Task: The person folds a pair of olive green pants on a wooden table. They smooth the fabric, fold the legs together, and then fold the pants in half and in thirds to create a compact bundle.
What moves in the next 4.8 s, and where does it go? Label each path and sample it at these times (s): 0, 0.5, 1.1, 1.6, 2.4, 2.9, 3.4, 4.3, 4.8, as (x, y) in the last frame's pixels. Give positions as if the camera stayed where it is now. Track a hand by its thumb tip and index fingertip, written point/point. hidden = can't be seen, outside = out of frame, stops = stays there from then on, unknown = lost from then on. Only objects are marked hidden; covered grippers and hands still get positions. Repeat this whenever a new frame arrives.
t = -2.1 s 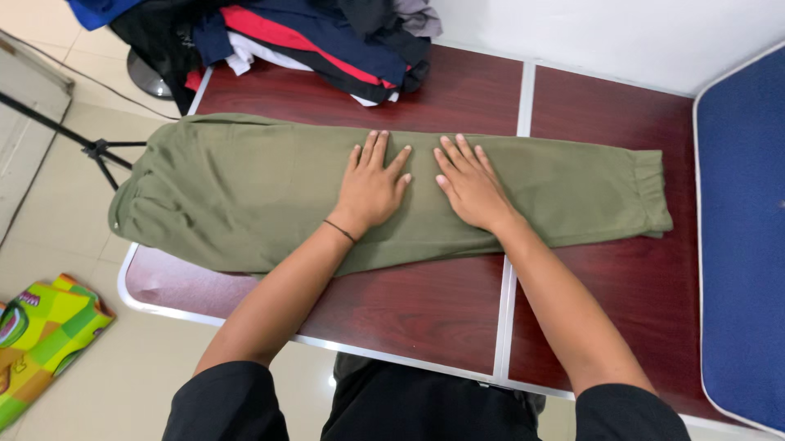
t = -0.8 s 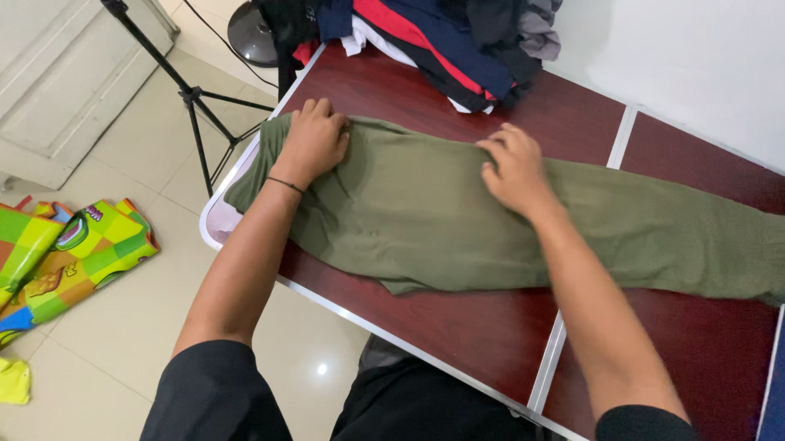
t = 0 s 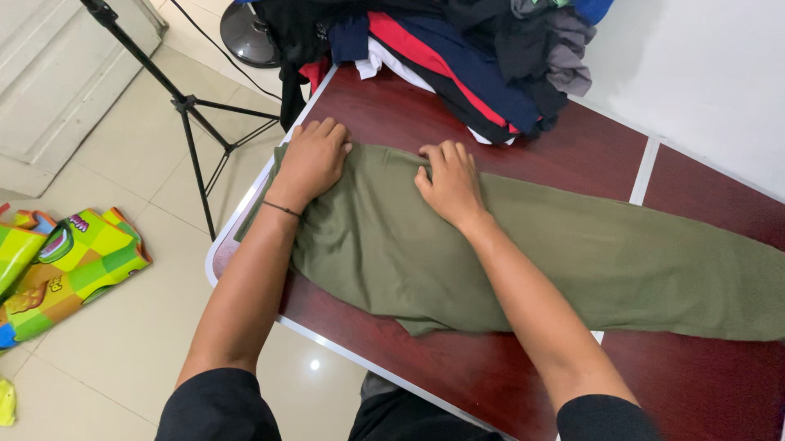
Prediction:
olive green pants: (485, 247) (482, 250) (490, 242) (499, 231) (499, 231) (499, 231) (499, 231) (499, 231) (517, 226)
left hand: (349, 147)/(344, 140) (344, 143)/(335, 135) (350, 126)/(338, 115) (395, 168)/(387, 131) (463, 201)/(465, 164) (376, 141)/(357, 98) (482, 202)/(489, 165) (446, 163)/(445, 135) (619, 199)/(618, 193)
right hand: (421, 171)/(425, 157) (422, 169)/(428, 159) (446, 159)/(443, 142) (428, 197)/(434, 160) (484, 229)/(504, 188) (634, 227)/(671, 200) (569, 223)/(591, 190) (674, 232)/(689, 213) (676, 223)/(682, 213)

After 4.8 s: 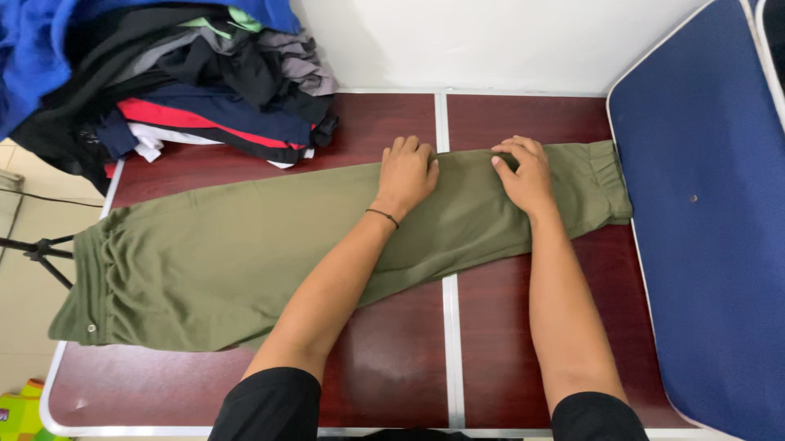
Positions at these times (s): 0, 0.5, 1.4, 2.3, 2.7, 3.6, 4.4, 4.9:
olive green pants: (331, 235) (335, 227) (319, 236) (306, 241) (306, 241) (309, 244) (311, 241) (313, 238)
left hand: (434, 162)/(431, 156) (434, 153)/(434, 150) (400, 161)/(391, 151) (272, 263)/(253, 228) (343, 305)/(339, 259) (329, 306)/(335, 296) (304, 313)/(316, 295) (280, 334)/(295, 317)
right hand: (495, 159)/(496, 149) (501, 149)/(502, 144) (497, 157)/(502, 147) (445, 216)/(460, 179) (384, 257)/(378, 221) (438, 274)/(437, 268) (428, 275)/(423, 272) (441, 284)/(434, 278)

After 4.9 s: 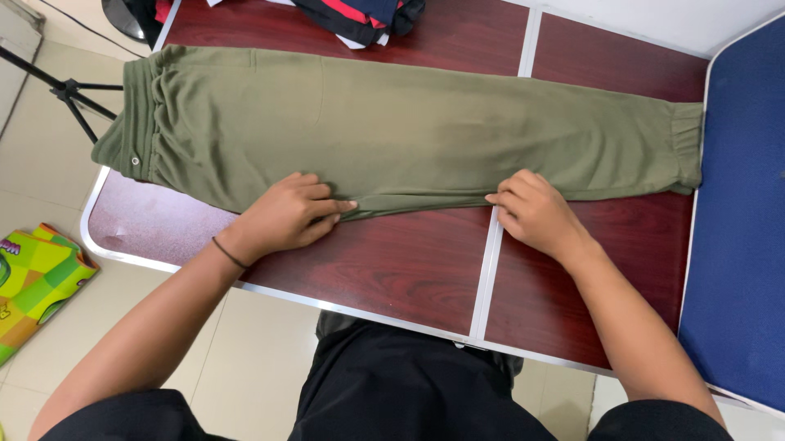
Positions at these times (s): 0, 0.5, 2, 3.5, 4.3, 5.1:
olive green pants: (380, 135) (370, 122) stops
left hand: (336, 220)/(352, 208) (397, 192)/(396, 151) (344, 129)/(324, 82) (383, 97)/(369, 54) (332, 78)/(305, 53) (542, 134)/(542, 94)
right hand: (498, 209)/(492, 201) (438, 180)/(432, 151) (441, 133)/(452, 94) (533, 107)/(554, 75) (543, 128)/(572, 98) (592, 118)/(603, 97)

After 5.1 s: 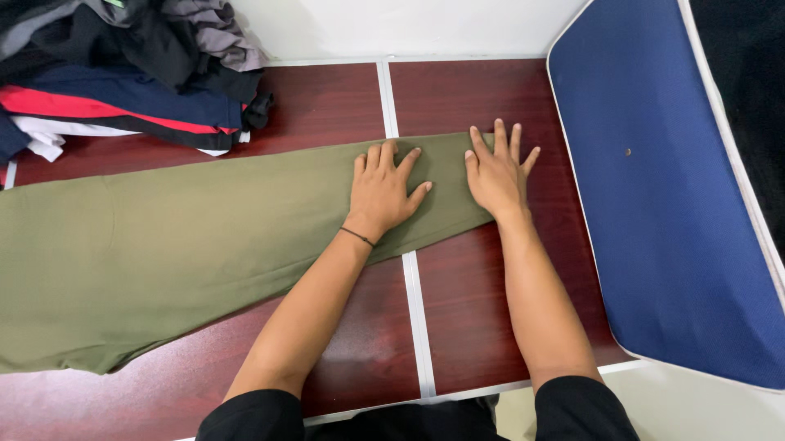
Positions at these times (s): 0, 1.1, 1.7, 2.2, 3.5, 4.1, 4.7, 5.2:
olive green pants: (233, 230) (233, 230) (250, 248) (255, 253) (252, 274) (230, 292) (220, 281) (176, 273)
left hand: (428, 185)/(415, 148) (447, 228)/(452, 204) (491, 249)/(494, 220) (537, 255)/(513, 233) (520, 220)/(512, 206) (502, 228)/(467, 199) (391, 245)/(376, 240) (195, 256)/(190, 235)
right hand: (470, 153)/(475, 130) (500, 156)/(499, 130) (530, 164)/(525, 137) (529, 164)/(532, 156) (538, 146)/(522, 132) (490, 111)/(474, 118) (404, 172)/(378, 159) (223, 166)/(204, 159)

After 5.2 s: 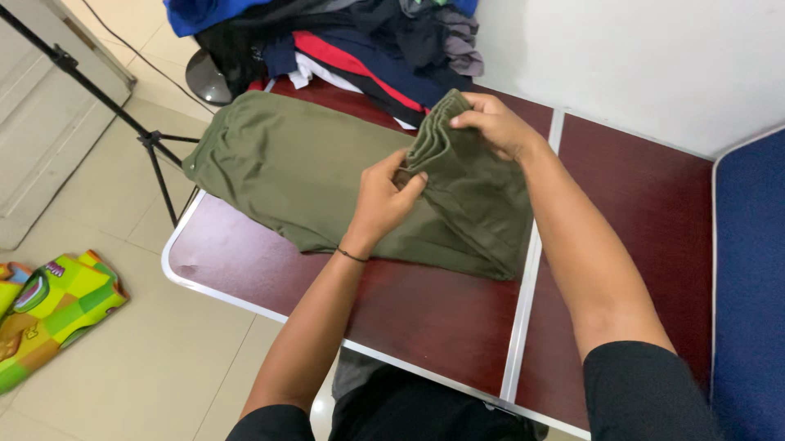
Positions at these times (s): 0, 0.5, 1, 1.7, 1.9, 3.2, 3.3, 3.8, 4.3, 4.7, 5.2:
olive green pants: (368, 190) (317, 193) (309, 195) (390, 212) (402, 213) (392, 207) (393, 206) (399, 199) (443, 198) stops
left hand: (423, 173)/(421, 159) (251, 148)/(255, 138) (199, 155)/(187, 152) (309, 165)/(301, 165) (317, 169)/(305, 164) (317, 144)/(319, 133) (336, 142)/(344, 126) (376, 157)/(366, 125) (436, 191)/(421, 151) (426, 233)/(408, 171) (414, 248)/(394, 172)
right hand: (454, 124)/(441, 115) (282, 106)/(285, 92) (292, 152)/(285, 126) (388, 166)/(392, 139) (356, 150)/(365, 130) (348, 155)/(355, 124) (356, 175)/(364, 145) (434, 212)/(463, 183) (481, 190)/(493, 159) (479, 225)/(508, 182) (500, 237)/(560, 184)

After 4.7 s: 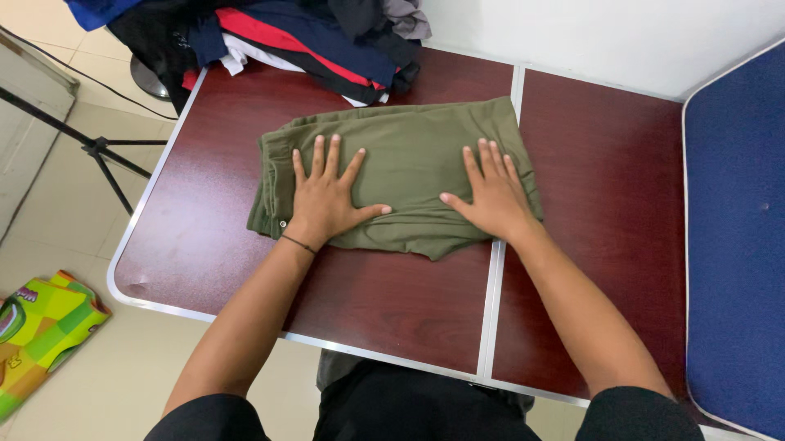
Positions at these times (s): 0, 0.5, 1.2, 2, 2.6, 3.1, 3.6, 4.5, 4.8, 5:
olive green pants: (399, 179) (399, 179) (399, 171) (403, 171) (398, 174) (426, 192) (454, 199) (488, 226) (483, 230) (477, 228)
left hand: (388, 213)/(360, 150) (377, 231)/(347, 153) (526, 151)/(532, 143) (533, 153)/(533, 147) (512, 112)/(515, 105) (456, 107)/(439, 93) (467, 125)/(471, 100) (472, 126)/(463, 98) (464, 121)/(446, 90) (465, 119)/(448, 85)
right hand: (443, 197)/(469, 147) (467, 206)/(524, 142) (514, 189)/(537, 193) (536, 186)/(541, 183) (530, 190)/(539, 199) (543, 168)/(564, 156) (499, 164)/(522, 142) (523, 126)/(515, 110) (512, 121)/(519, 94) (513, 124)/(533, 98)

